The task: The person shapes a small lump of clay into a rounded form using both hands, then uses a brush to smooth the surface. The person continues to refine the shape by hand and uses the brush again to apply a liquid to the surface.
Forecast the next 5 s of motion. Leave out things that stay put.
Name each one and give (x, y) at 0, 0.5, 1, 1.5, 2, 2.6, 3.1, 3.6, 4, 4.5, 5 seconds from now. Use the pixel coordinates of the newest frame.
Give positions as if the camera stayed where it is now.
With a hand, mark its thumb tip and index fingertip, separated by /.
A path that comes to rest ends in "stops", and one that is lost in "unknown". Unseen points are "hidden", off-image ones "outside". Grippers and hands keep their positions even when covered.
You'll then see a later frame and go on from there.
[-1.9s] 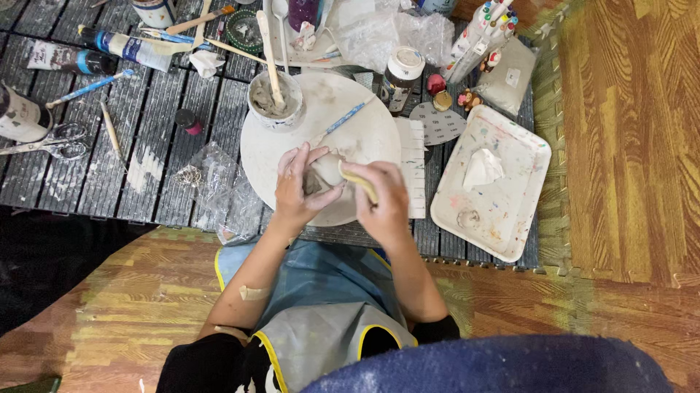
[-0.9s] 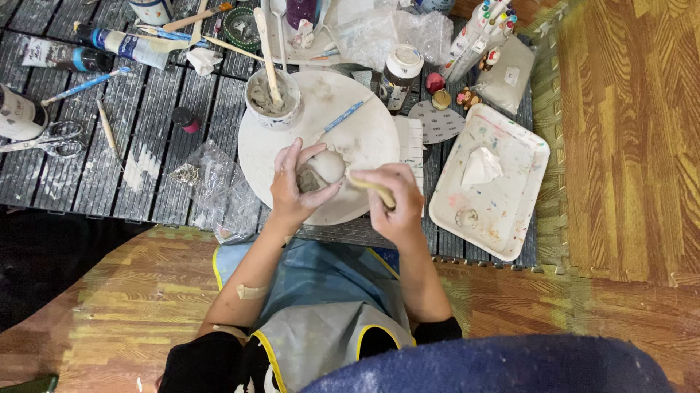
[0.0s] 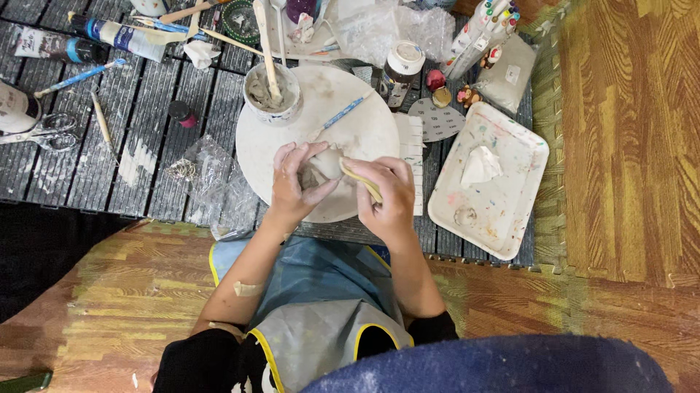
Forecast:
small grey clay figure: (327, 165) (329, 166) (324, 166) (320, 163) (314, 161) (335, 167) (343, 166) (341, 163) (339, 165) (339, 172) (345, 176)
round yellow sponge: (362, 180) (337, 179) (357, 181) (363, 163) (368, 148) (372, 143) stops
left hand: (338, 178)/(308, 146) (339, 185)/(311, 145) (339, 182)/(300, 141) (338, 175)/(292, 134) (331, 174)/(309, 142) (339, 176)/(335, 149) (350, 181)/(340, 149) (347, 178)/(335, 142) (345, 179)/(334, 145) (348, 188)/(335, 153) (345, 190)/(344, 160)
right hand: (362, 179)/(353, 165) (346, 194)/(325, 189) (355, 177)/(352, 171) (365, 188)/(351, 187) (349, 169)/(353, 142) (335, 180)/(342, 146) (352, 174)/(351, 146) (333, 182)/(350, 146) (347, 168)/(348, 148) (365, 167)/(352, 148) (360, 178)/(357, 159)

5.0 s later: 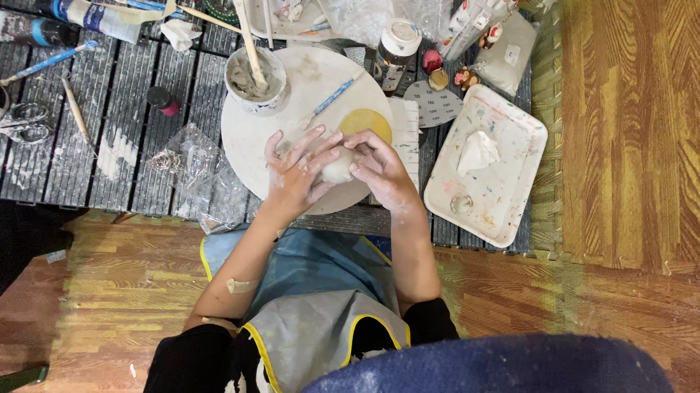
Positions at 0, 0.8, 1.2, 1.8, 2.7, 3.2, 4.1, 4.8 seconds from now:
small grey clay figure: (338, 166) (347, 171) (342, 172) (341, 172) (332, 167) (310, 155) (335, 145) (346, 154)
left hand: (339, 181)/(337, 150) (337, 187)/(351, 158) (343, 189)/(341, 156) (341, 188)/(339, 153) (340, 181)/(328, 144) (312, 168)/(309, 130) (343, 159)/(331, 123) (349, 177)/(343, 125)
right hand: (354, 169)/(350, 149) (359, 174)/(355, 137) (358, 175)/(355, 146) (363, 186)/(366, 177) (405, 173)/(402, 154) (354, 164)/(335, 137) (381, 160)/(357, 132) (395, 172)/(378, 140)

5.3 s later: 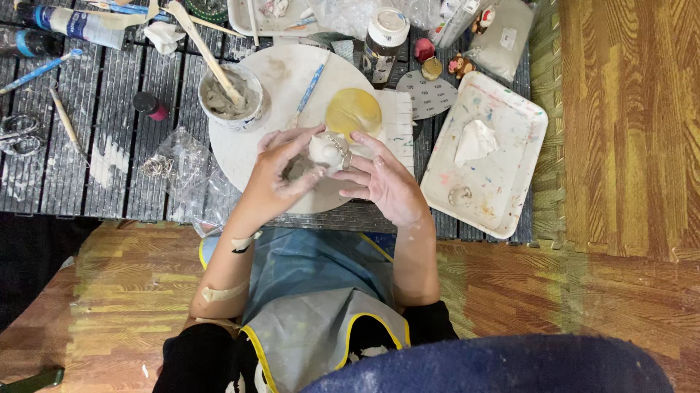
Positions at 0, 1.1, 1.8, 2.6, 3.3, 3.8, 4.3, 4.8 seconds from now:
small grey clay figure: (328, 151) (323, 150) (329, 152) (326, 152) (323, 147) (326, 149) (331, 152) (313, 137)
left hand: (324, 177)/(321, 130) (317, 160)/(316, 145) (326, 168)/(325, 146) (325, 165)/(316, 152) (328, 164)/(311, 142) (336, 168)/(310, 143) (334, 171)/(317, 149) (323, 159)/(300, 126)
right hand: (378, 158)/(355, 133) (334, 177)/(346, 132) (348, 161)/(345, 137) (343, 164)/(356, 139) (338, 189)/(344, 157) (336, 190)/(339, 164) (344, 183)/(341, 162) (351, 180)/(348, 146)

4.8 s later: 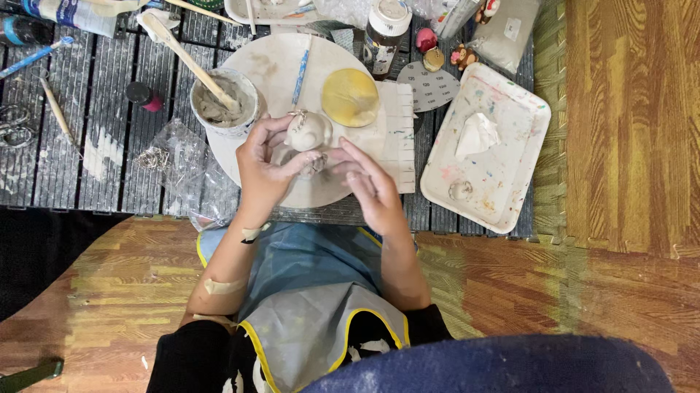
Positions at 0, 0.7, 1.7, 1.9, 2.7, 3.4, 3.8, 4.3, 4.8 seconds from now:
small grey clay figure: (306, 132) (314, 143) (321, 158) (322, 159) (319, 160) (316, 156) (315, 159) (313, 164) (257, 153)
left hand: (317, 154)/(294, 121) (320, 165)/(301, 136) (326, 182)/(314, 152) (327, 182)/(313, 153) (329, 183)/(304, 146) (317, 173)/(302, 144) (327, 182)/(304, 145) (315, 180)/(303, 157) (253, 160)/(250, 150)
right hand: (346, 176)/(343, 141) (335, 180)/(340, 152) (346, 170)/(351, 157) (346, 170)/(352, 157) (382, 166)/(362, 148) (346, 172)/(342, 148) (336, 167)/(341, 149) (339, 171)/(338, 155) (293, 188)/(292, 159)

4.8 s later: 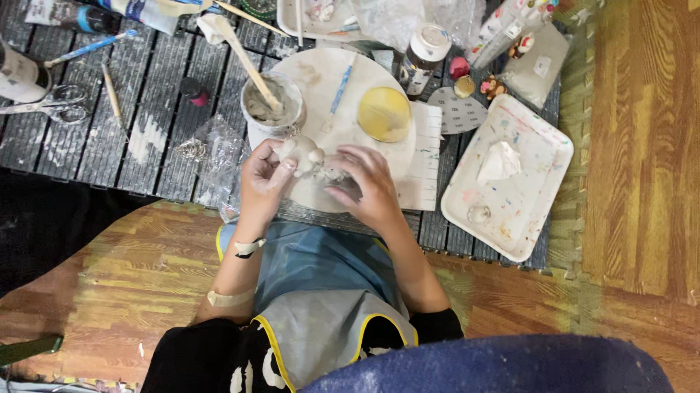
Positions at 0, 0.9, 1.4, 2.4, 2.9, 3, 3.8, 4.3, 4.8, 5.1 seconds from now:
small grey clay figure: (300, 154) (322, 163) (327, 164) (319, 159) (331, 171) (332, 174) (317, 166) (333, 172) (336, 175) (341, 181)
left hand: (295, 160)/(293, 150) (331, 183)/(306, 156) (339, 184)/(307, 162) (325, 176)/(306, 144) (342, 193)/(313, 162) (344, 194)/(315, 166) (314, 177)/(304, 150) (337, 192)/(322, 157) (342, 198)/(322, 159) (343, 204)/(328, 165)
right hand: (328, 190)/(333, 162) (342, 198)/(347, 169) (345, 193)/(352, 168) (358, 175)/(357, 160) (353, 175)/(357, 157) (356, 172)/(359, 159) (340, 184)/(347, 152) (356, 178)/(362, 167) (354, 184)/(358, 164) (367, 175)/(365, 169)

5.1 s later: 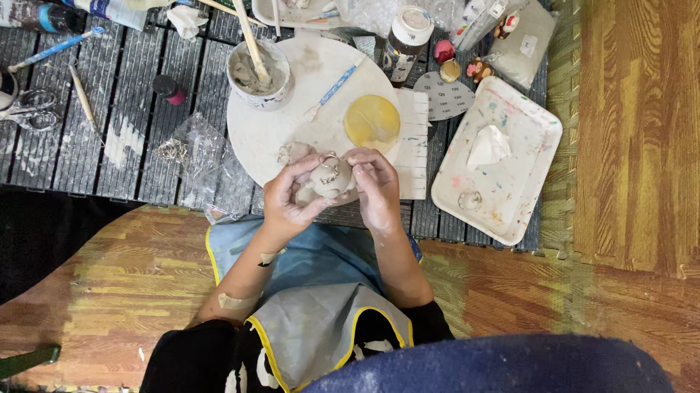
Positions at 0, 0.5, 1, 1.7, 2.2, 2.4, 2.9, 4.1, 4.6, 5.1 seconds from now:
small grey clay figure: (330, 177) (329, 173) (333, 174) (319, 165) (326, 170) (327, 169) (345, 178) (352, 174) (351, 174) (330, 180)
left hand: (334, 200)/(317, 161) (327, 188)/(319, 154) (326, 182)/(325, 164) (306, 168)/(324, 155) (305, 170)/(332, 165) (307, 166)/(334, 167) (333, 185)/(333, 166) (350, 198)/(352, 190) (354, 209)/(336, 165) (332, 202)/(325, 151)
right hand: (357, 170)/(355, 163) (351, 179)/(352, 162) (339, 194)/(354, 175) (364, 160)/(374, 148) (343, 189)/(345, 165) (351, 182)/(349, 159) (340, 195)/(357, 136) (341, 186)/(358, 157) (345, 184)/(358, 156) (324, 202)/(332, 160)

